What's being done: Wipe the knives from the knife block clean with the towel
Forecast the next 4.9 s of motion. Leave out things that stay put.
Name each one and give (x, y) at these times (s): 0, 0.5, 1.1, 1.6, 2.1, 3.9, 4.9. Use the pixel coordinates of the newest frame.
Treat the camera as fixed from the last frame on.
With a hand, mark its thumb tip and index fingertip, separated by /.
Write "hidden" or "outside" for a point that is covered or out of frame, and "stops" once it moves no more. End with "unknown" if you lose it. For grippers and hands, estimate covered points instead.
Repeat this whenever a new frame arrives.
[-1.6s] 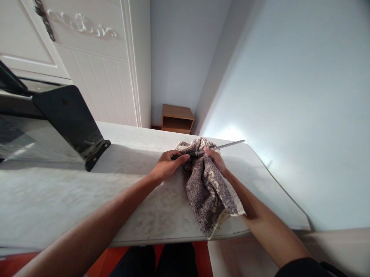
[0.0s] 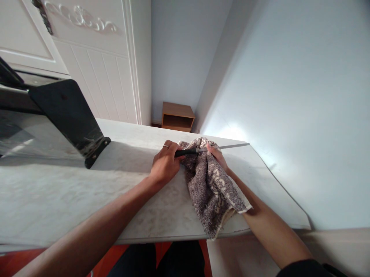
black-handled honing steel: (210, 149) (202, 140) (191, 130) (199, 128) (214, 129) (222, 136) (222, 135)
purple and cream patterned towel: (212, 187) (211, 188) (211, 187) (208, 172) (202, 182) hidden (205, 187)
left hand: (181, 156)/(180, 151) (176, 145)/(177, 150) (182, 144)/(178, 155) (186, 148)/(189, 156) (191, 153)/(185, 163) (200, 179)/(194, 183) (196, 159)/(191, 170)
right hand: (206, 144)/(195, 150) (206, 149)/(195, 153) (198, 154)/(192, 152) (218, 139)/(207, 143) (200, 165)/(197, 157) unknown

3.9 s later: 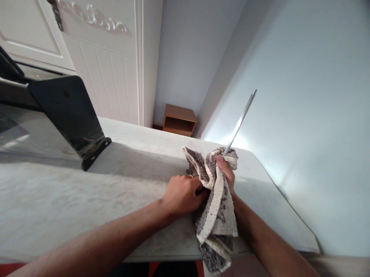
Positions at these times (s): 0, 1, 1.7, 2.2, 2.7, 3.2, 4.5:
black-handled honing steel: (230, 145) (230, 144) (229, 146) (225, 143) (216, 141) (217, 145) (173, 162)
purple and cream patterned towel: hidden (209, 199) (209, 197) (204, 200) (207, 201) (208, 201) (207, 184)
left hand: (204, 190)/(197, 193) (201, 168)/(194, 178) (195, 159)/(195, 175) (199, 167)/(194, 172) (201, 167)/(194, 176) (195, 164)/(200, 176) (74, 138)/(87, 130)

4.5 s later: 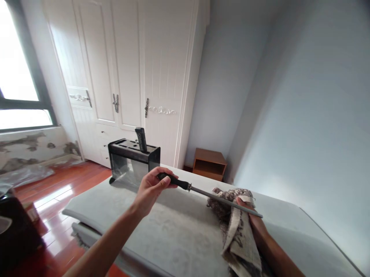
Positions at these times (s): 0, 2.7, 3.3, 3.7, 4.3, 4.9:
black-handled honing steel: (205, 193) (135, 131) (135, 144) (134, 143) stops
purple and cream patterned towel: (238, 229) (234, 214) (234, 220) (233, 221) (234, 231) (238, 228)
left hand: (171, 177)/(170, 173) (141, 111)/(140, 107) (140, 129)/(139, 125) (136, 124)/(135, 128) (194, 189)/(201, 189) (213, 209)/(214, 187)

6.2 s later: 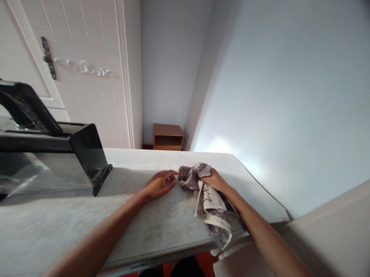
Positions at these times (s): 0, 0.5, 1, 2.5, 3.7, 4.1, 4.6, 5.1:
black-handled honing steel: (16, 117) (16, 117) (16, 117) (29, 127) (201, 127) (222, 128) (239, 132) (240, 132)
purple and cream patterned towel: (208, 199) (242, 202) (248, 203) (253, 201) stops
black and clear knife block: (52, 160) (52, 160) (52, 160) (51, 164) (196, 148) (216, 146) (233, 148) (233, 149)
left hand: (177, 181)/(179, 176) (170, 177)/(170, 174) (163, 188)/(166, 186) (13, 183)/(13, 163) (183, 163)/(178, 145) (202, 161)/(197, 144) (220, 164)/(214, 147) (207, 177)/(210, 168)
right hand: (198, 177)/(196, 170) (235, 180)/(234, 178) (239, 178)/(251, 182) (97, 169)/(95, 152) (212, 156)/(209, 148) (230, 154)/(227, 150) (246, 155)/(243, 150) (238, 155)/(240, 148)

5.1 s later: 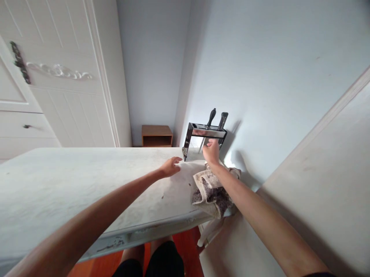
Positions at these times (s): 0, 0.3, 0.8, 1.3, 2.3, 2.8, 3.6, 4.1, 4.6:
left hand: (179, 169)/(183, 161) (145, 170)/(149, 170) (119, 161)/(124, 163) (118, 159)/(118, 166) (117, 160)/(114, 168) (121, 163)/(120, 168) (121, 165)/(122, 166) (122, 166)/(124, 166) (125, 171)/(130, 170)
right hand: (206, 147)/(209, 141) (158, 155)/(158, 149) (127, 165)/(126, 164) (119, 167)/(122, 171) (121, 166)/(122, 168) (119, 165)/(117, 160) (119, 164)/(118, 162) (118, 163)/(119, 163) (125, 164)/(120, 166)

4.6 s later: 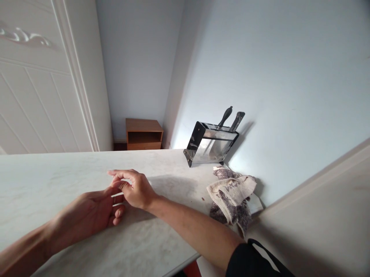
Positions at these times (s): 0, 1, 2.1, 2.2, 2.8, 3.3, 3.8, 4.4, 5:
left hand: (117, 193)/(124, 190) (123, 191)/(123, 188) (107, 180)/(105, 180) (106, 180)/(104, 181) (99, 180)/(98, 180) stops
right hand: (116, 182)/(110, 186) (119, 188)/(115, 189) (129, 170)/(136, 166) (129, 171)/(136, 167) (140, 173)/(142, 172) (139, 177)/(142, 171) (137, 178)/(137, 175) (136, 179)/(135, 178) (162, 186)/(163, 183)

